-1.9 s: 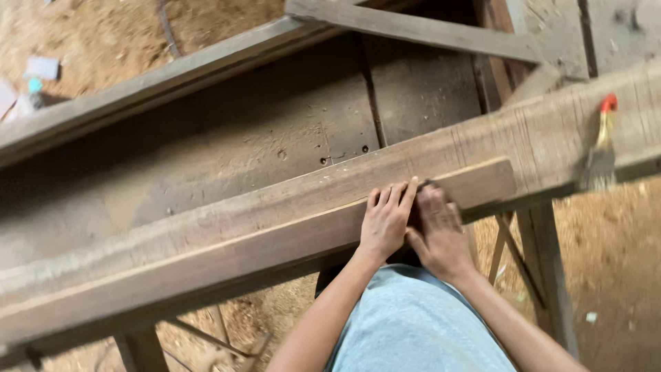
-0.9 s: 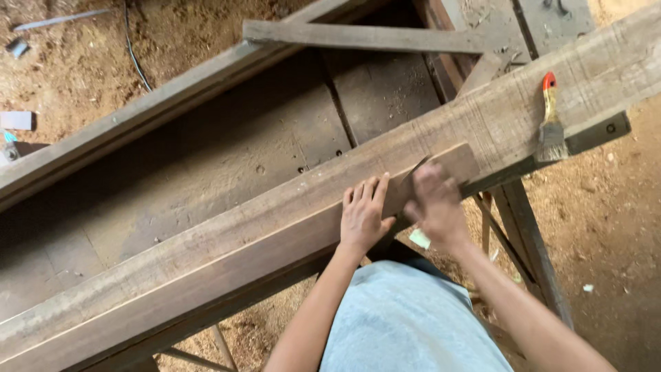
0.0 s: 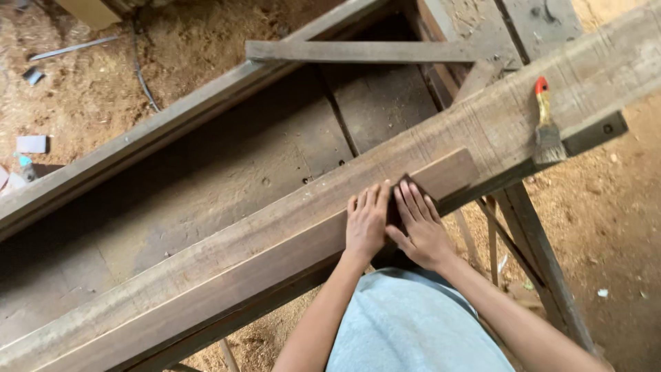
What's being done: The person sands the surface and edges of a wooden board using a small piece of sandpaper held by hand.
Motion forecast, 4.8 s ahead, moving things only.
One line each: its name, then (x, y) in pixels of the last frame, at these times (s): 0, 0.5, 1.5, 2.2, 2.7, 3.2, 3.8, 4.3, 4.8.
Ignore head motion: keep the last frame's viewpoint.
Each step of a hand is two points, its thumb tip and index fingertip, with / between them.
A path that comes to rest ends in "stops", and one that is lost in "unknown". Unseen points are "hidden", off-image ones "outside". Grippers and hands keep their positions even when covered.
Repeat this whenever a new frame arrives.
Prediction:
dark brown wooden board: (243, 277) (244, 281) (247, 274) (264, 267) (252, 272) (255, 271) (229, 287) (224, 287) (211, 297)
small dark sandpaper piece: (406, 189) (401, 186) (354, 205) (302, 232) (302, 247) (269, 255) (239, 268) (238, 276) (189, 296)
left hand: (384, 223)/(385, 178) (377, 239)/(360, 192) (363, 247)/(369, 206) (315, 280)/(315, 232) (312, 283)/(288, 248) (278, 302)/(241, 268) (240, 319)/(210, 286) (227, 323)/(184, 303) (193, 345)/(145, 328)
right hand: (388, 209)/(402, 168) (371, 220)/(388, 178) (353, 269)/(350, 214) (321, 289)/(310, 246) (315, 299)/(293, 258) (278, 310)/(256, 264) (251, 324)/(235, 276) (246, 328)/(225, 288) (209, 345)/(182, 309)

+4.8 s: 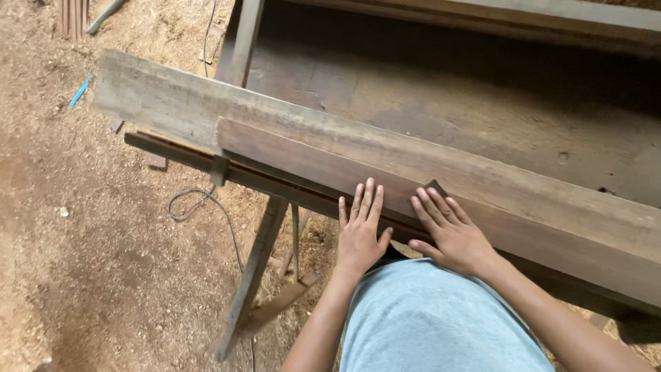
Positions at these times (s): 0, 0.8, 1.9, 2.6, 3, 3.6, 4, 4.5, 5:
dark brown wooden board: (454, 215) (365, 183) (427, 201) (372, 191) (333, 176) (335, 178) (325, 176) (346, 182) (352, 187)
small dark sandpaper piece: (433, 194) (302, 155) (265, 152) (263, 151) (281, 159) (270, 158) (289, 157) (314, 160) (372, 187)
left hand: (390, 230)/(378, 185) (264, 182)/(241, 147) (265, 176)/(258, 125) (230, 163)/(230, 121) (261, 182)/(253, 130) (250, 176)/(248, 131) (271, 189)/(275, 133) (282, 187)/(286, 141) (332, 203)/(344, 160)
right hand: (412, 246)/(416, 198) (281, 198)/(284, 158) (266, 185)/(254, 150) (256, 188)/(250, 150) (269, 196)/(266, 155) (264, 195)/(261, 157) (272, 192)/(277, 154) (295, 195)/(301, 159) (345, 215)/(362, 180)

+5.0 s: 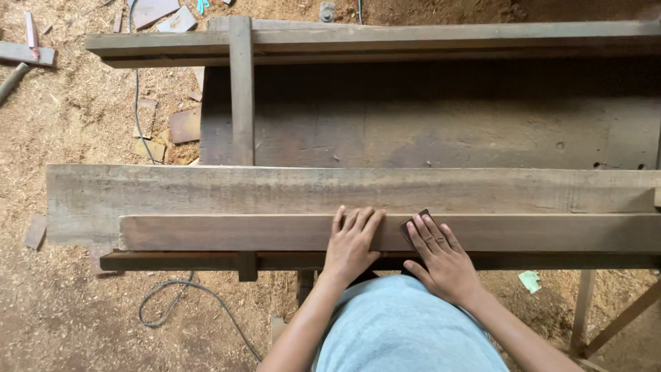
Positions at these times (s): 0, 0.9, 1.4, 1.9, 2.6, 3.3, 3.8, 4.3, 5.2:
dark brown wooden board: (398, 232) (431, 228) (414, 230) (423, 228) (459, 235) (497, 237) (447, 238) (372, 221) (267, 188)
small dark sandpaper piece: (418, 226) (440, 226) (430, 225) (441, 230) (503, 199) (528, 190) stops
left hand: (379, 255)/(381, 209) (430, 242)/(428, 206) (412, 248)/(416, 208) (426, 251)/(430, 209) (453, 268)/(448, 208) (476, 263)/(482, 208) (427, 264)/(437, 220) (326, 262)/(308, 208) (279, 256)/(236, 251)
right hand: (405, 264)/(410, 223) (443, 258)/(436, 222) (434, 262)/(434, 220) (448, 258)/(441, 228) (507, 219)/(501, 176) (511, 266)/(521, 211) (493, 270)/(499, 223) (481, 226)/(467, 177) (284, 165)/(238, 168)

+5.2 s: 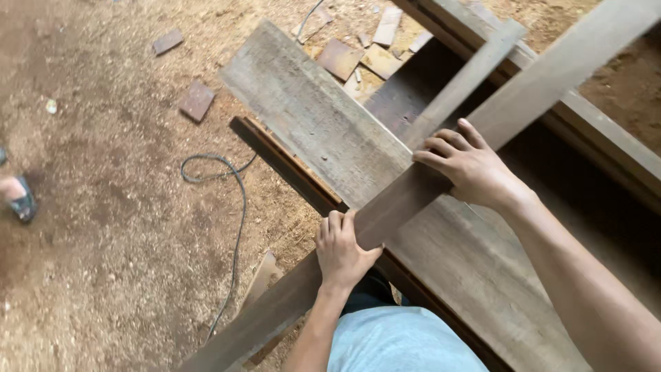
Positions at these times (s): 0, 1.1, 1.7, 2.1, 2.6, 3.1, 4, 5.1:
dark brown wooden board: (418, 186) (388, 150) (388, 157) (387, 156) (437, 190) stops
left hand: (380, 244)/(355, 212) (393, 185)/(359, 149) (392, 188)/(361, 147) (397, 195)/(374, 150) (501, 314)/(519, 283) outside outside outside
right hand: (453, 183)/(418, 154) (405, 175)/(379, 117) (403, 172)/(380, 129) (399, 206)/(406, 175) (495, 344)/(526, 326) outside outside outside

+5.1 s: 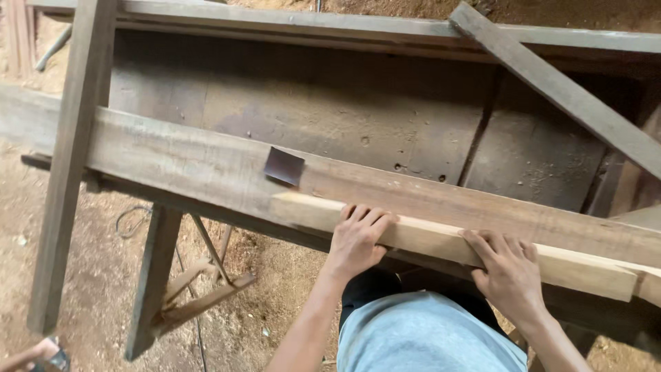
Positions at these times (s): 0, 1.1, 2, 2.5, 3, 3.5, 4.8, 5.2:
small dark sandpaper piece: (284, 166) (284, 166) (284, 166) (293, 170) (321, 204) (322, 213) (327, 212) (336, 215)
pale notched wooden board: (589, 276) (482, 254) (336, 218) (368, 224) (364, 226) (351, 223) (356, 219) (340, 214)
left hand: (378, 244)/(394, 219) (323, 237)/(329, 208) (293, 221)/(291, 199) (274, 220)/(274, 191) (277, 221)/(281, 194) (279, 225)/(283, 196) (281, 233)/(285, 193) (286, 221)/(295, 195)
right hand: (479, 269)/(468, 231) (501, 283)/(494, 244) (370, 251)/(370, 217) (295, 179)/(313, 153) (328, 212)/(335, 185) (303, 233)/(328, 205) (294, 220)/(323, 190) (287, 242)/(322, 196)

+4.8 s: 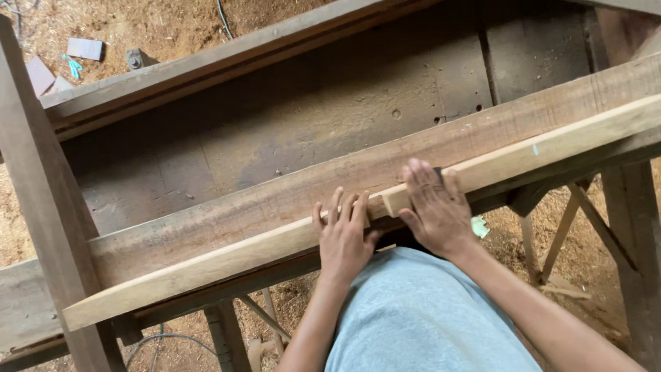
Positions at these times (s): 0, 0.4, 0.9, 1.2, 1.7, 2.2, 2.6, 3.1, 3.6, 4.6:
small dark sandpaper piece: (429, 181) (440, 177) (395, 185) (413, 176) (450, 169) (494, 162) (521, 154) (521, 156) (563, 132) (502, 156)
pale notched wooden board: (378, 205) (379, 206) (369, 205) (375, 207) (397, 201) (366, 213) (357, 215) stops
left hand: (376, 237)/(362, 196) (376, 222)/(374, 191) (365, 214)/(367, 194) (375, 217)/(372, 191) (403, 198)/(396, 188) (435, 197)/(424, 178) (479, 200)/(472, 155) (472, 192)/(471, 156) (498, 181)/(492, 148) (471, 185)/(473, 157)
right hand: (393, 211)/(401, 168) (402, 235)/(412, 171) (392, 245)/(380, 178) (398, 242)/(395, 171) (420, 226)/(432, 162) (483, 196)/(480, 159) (507, 182)/(505, 156) (523, 186)/(518, 167) (554, 158)/(543, 148) (514, 187)/(500, 173)

